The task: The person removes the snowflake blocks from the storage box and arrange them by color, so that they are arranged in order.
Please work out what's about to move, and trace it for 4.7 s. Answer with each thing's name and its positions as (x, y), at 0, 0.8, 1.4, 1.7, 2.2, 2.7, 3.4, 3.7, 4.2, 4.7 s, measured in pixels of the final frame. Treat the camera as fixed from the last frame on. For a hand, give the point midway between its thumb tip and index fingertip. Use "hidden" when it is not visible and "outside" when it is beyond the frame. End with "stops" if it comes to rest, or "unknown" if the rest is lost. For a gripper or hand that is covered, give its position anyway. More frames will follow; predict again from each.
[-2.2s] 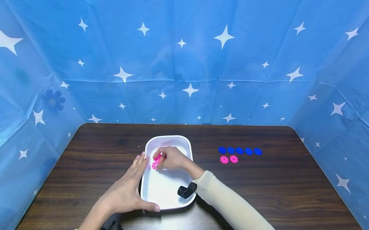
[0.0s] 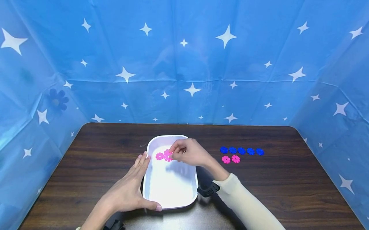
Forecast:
pink snowflake block: (168, 156) (186, 154) (202, 152) (212, 151) (229, 153) (243, 156) (245, 159) stops
right hand: (169, 152) (184, 150) (200, 149) (208, 148) (224, 150) (237, 152) (240, 155) (240, 152) (231, 149) (218, 145)

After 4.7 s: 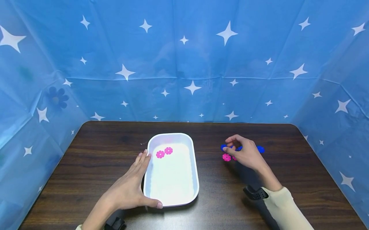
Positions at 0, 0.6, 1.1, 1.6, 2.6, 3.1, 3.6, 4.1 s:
right hand: (218, 143) (202, 137) (188, 134) (175, 135) (160, 147) (159, 151) stops

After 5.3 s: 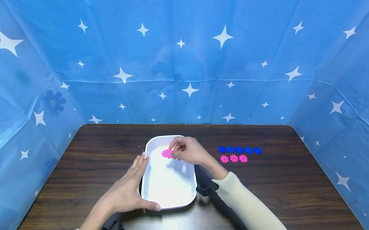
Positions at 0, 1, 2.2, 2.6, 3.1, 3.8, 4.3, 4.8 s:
pink snowflake block: (169, 154) (194, 155) (236, 153) (247, 155) (252, 158) stops
right hand: (168, 150) (193, 151) (231, 150) (241, 150) (246, 155) (246, 153) (239, 149) (225, 146)

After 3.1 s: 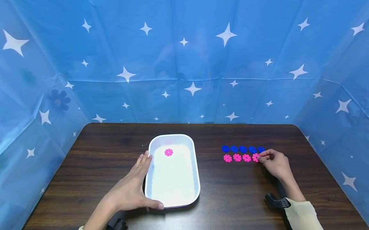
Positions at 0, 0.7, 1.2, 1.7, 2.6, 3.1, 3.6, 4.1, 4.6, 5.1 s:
pink snowflake block: (169, 152) (169, 152) (169, 152) (169, 152) (169, 152) (169, 152) (169, 152) (169, 152) (167, 153) (162, 159)
right hand: (250, 154) (250, 152) (243, 148) (228, 145) (195, 141) (180, 141) (169, 140) (163, 144) (162, 150) (161, 155)

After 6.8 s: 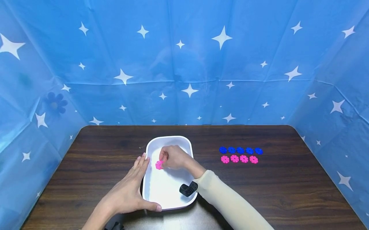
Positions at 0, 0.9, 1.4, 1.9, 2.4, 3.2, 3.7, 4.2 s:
pink snowflake block: (159, 164) (171, 163) (182, 158) (199, 155) (216, 154) (243, 149) (257, 152) (264, 158)
right hand: (161, 159) (171, 158) (182, 154) (197, 151) (212, 151) (237, 146) (250, 149) (257, 155)

